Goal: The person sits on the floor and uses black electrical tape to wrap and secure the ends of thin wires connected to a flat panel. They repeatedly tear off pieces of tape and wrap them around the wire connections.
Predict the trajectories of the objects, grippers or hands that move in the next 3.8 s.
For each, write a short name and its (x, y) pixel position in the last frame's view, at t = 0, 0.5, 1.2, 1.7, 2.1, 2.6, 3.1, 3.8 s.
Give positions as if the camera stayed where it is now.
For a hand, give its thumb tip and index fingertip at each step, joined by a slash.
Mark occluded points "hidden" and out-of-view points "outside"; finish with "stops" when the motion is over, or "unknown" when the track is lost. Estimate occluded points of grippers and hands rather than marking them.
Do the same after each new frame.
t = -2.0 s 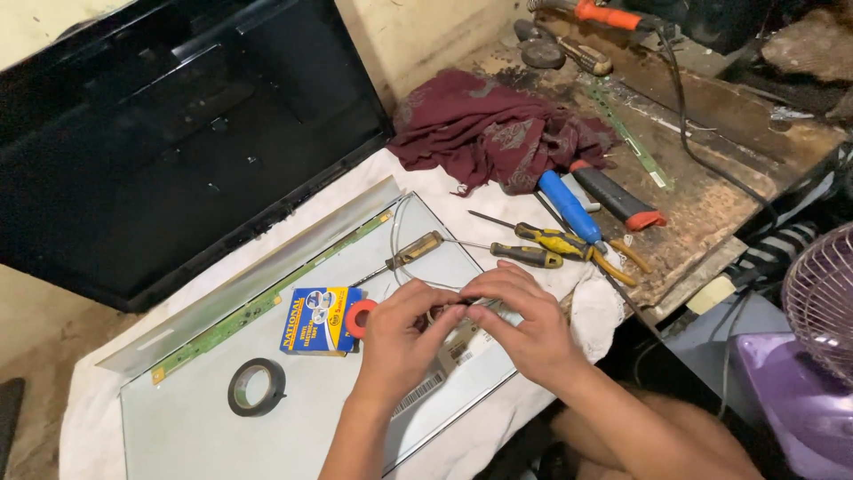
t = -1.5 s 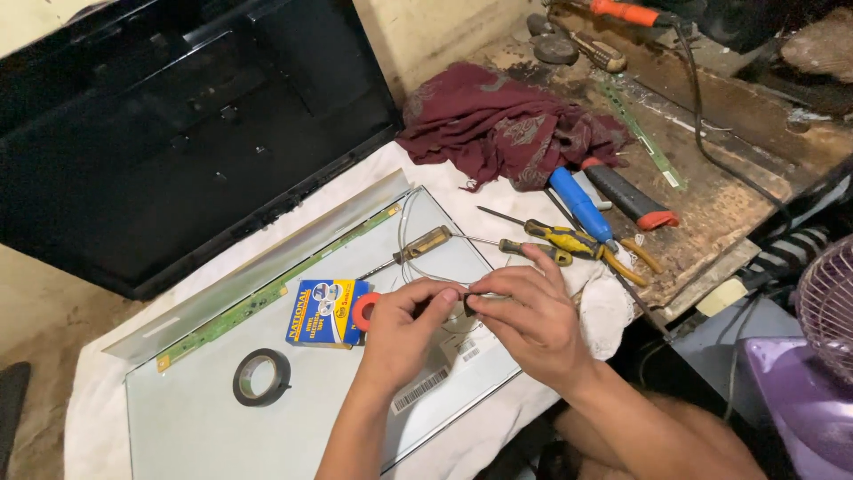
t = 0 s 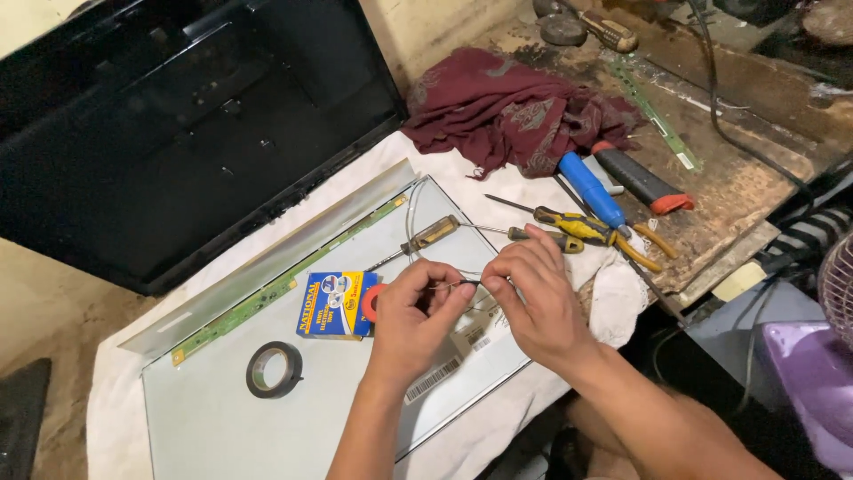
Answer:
left hand: (470, 287)/(461, 285) (473, 291)/(470, 292) (470, 295)/(459, 282) (473, 292)/(474, 282) (475, 283)/(477, 280) (478, 284)/(479, 273) (482, 285)/(485, 276) (474, 283)/(478, 285)

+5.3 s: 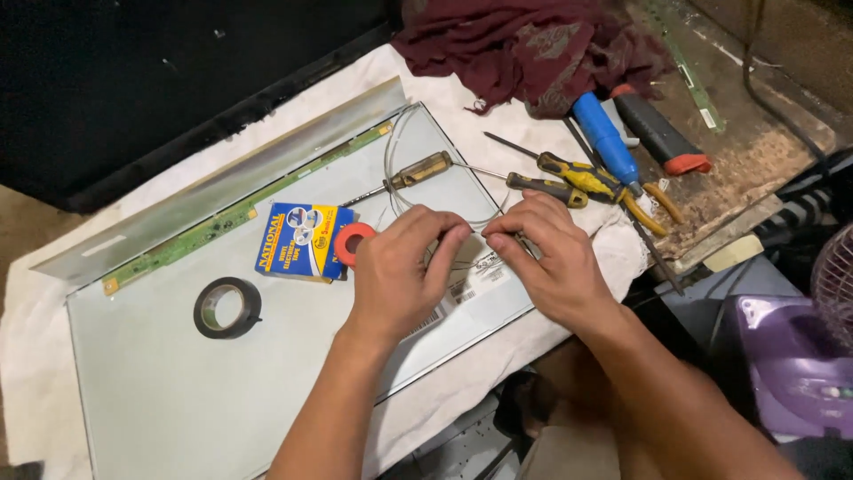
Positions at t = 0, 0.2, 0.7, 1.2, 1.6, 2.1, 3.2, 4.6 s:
black electrical tape roll: (227, 308) (227, 308) (227, 308) (227, 308) (231, 324) (409, 166) (427, 213) (436, 236)
red solder spool: (352, 243) (349, 244) (343, 246) (401, 277) stops
thin grey panel wires: (473, 224) (452, 228) stops
short black tape strip: (477, 233) (492, 257) stops
left hand: (465, 227)/(467, 227) (438, 213)/(432, 187) (353, 278)/(345, 216) (353, 228)/(321, 181) (245, 354)/(234, 331) (431, 215)/(414, 187) (462, 245)/(439, 215) (458, 265)/(445, 243)
right hand: (489, 237)/(486, 230) (500, 228)/(497, 210) (573, 196)/(555, 175) (582, 193)/(579, 179) (645, 196)/(651, 164) (492, 186)/(478, 123) (460, 211)/(456, 205) (469, 233)/(497, 196)

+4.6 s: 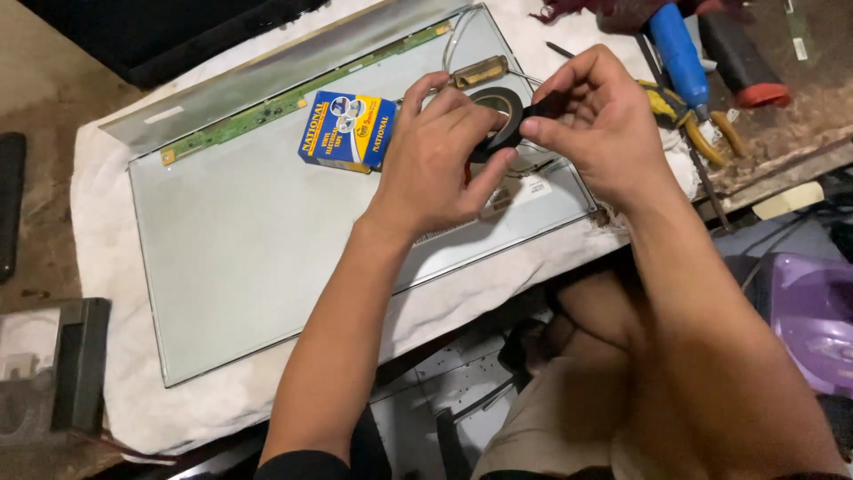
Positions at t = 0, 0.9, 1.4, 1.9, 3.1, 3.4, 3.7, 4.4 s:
black electrical tape roll: (493, 120) (509, 129) (478, 112) (493, 122) (204, 173) (261, 195) (260, 202) (258, 218)
thin grey panel wires: (453, 47) (453, 47) (453, 47) (453, 47) (453, 47) (453, 47) (453, 47) (544, 145)
black tape strip: (540, 108) (523, 121) (514, 128) (532, 142) (705, 198) (765, 218) (706, 92) (620, 105)
left hand: (513, 148)/(502, 126) (509, 132)/(478, 133) (509, 133)/(481, 124) (526, 157)/(494, 145) (366, 264)/(354, 251) (296, 206)/(283, 195) (306, 188)/(264, 183) (517, 140)/(520, 135)

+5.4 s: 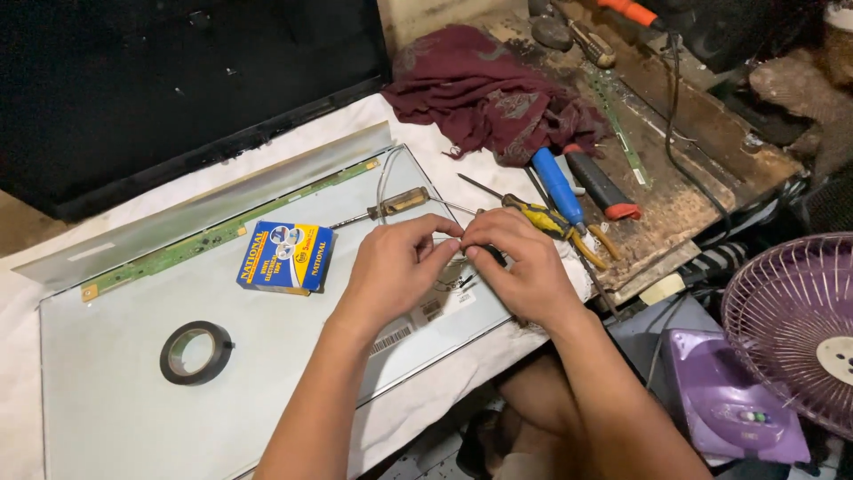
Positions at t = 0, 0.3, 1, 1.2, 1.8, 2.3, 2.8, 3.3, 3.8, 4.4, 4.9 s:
thin grey panel wires: (450, 261) (449, 263) (441, 255) (441, 254) (442, 264) (442, 204) (447, 270) (450, 269) (452, 270) stops
black tape strip: (490, 253) (494, 252) (468, 250) (465, 247) (459, 250) (448, 248) (449, 250) (452, 248) (456, 250) (457, 251) (458, 242)
left hand: (447, 245)/(455, 240) (450, 241)/(455, 239) (441, 217)/(446, 214) (441, 218)/(449, 215) (457, 229)/(458, 220) (444, 224)/(451, 226) (449, 223)/(452, 225) (451, 225)/(454, 231) (455, 231)/(453, 230) (453, 235)/(443, 237) (454, 237)/(445, 240)
right hand: (468, 247)/(463, 248) (468, 244)/(464, 245) (463, 230)/(469, 221) (462, 229)/(468, 220) (461, 229)/(468, 224) (458, 226)/(453, 210) (460, 232)/(457, 227) (462, 230)/(459, 225) (465, 230)/(463, 229) (462, 236)/(461, 235) (464, 239)/(465, 234)

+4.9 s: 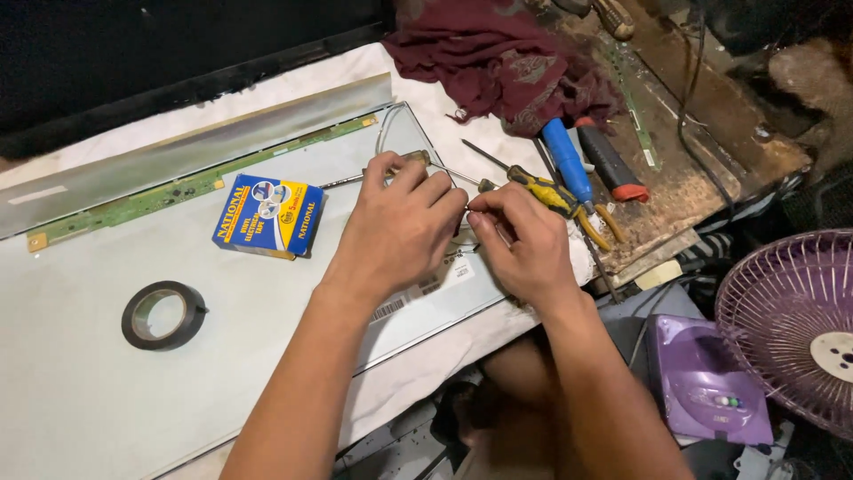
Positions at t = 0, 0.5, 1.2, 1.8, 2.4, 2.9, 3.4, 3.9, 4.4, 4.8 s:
thin grey panel wires: (461, 240) (463, 245) (459, 245) (468, 240) (464, 234) (473, 236) (475, 238) (446, 252) (450, 253) (463, 251)
black tape strip: (465, 213) (469, 218) (463, 218) (460, 201) (463, 188) (473, 192) (486, 195) (462, 217) (455, 224) (470, 228)
left hand: (462, 207)/(451, 211) (461, 201)/(460, 201) (458, 199)/(451, 204) (468, 203)/(454, 162) (462, 203)/(463, 166) (466, 214)/(468, 164) (470, 215)/(472, 167) (450, 199)/(463, 208) (453, 205)/(460, 206) (467, 221)/(464, 216)
right hand: (472, 211)/(473, 205) (476, 210)/(476, 206) (468, 212)/(467, 207) (480, 205)/(475, 203) (482, 207)/(486, 203) (495, 198)/(490, 195) (490, 201)/(487, 194) (479, 218)/(466, 211) (473, 218)/(473, 211) (487, 207)/(486, 207)

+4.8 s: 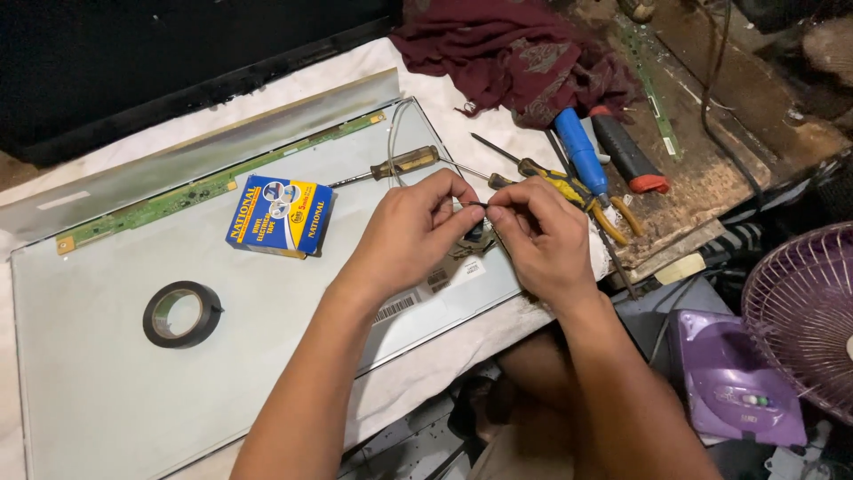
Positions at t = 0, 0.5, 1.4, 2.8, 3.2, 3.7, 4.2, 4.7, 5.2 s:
black tape strip: (476, 224) (479, 213) hidden (475, 212) (483, 207) (484, 205) (479, 205) (473, 188) (476, 198)
left hand: (472, 217)/(470, 212) (476, 215)/(462, 221) (473, 205)/(469, 204) (462, 200)/(478, 207) (471, 201)/(481, 199) (477, 210)/(478, 201) (468, 202)/(458, 205) (470, 197)/(464, 197) (480, 205)/(476, 195)
right hand: (493, 202)/(491, 202) (491, 206)/(490, 209) (491, 204)/(492, 206) (483, 211)/(473, 209) (497, 205)/(500, 200) (498, 203)/(496, 202) stops

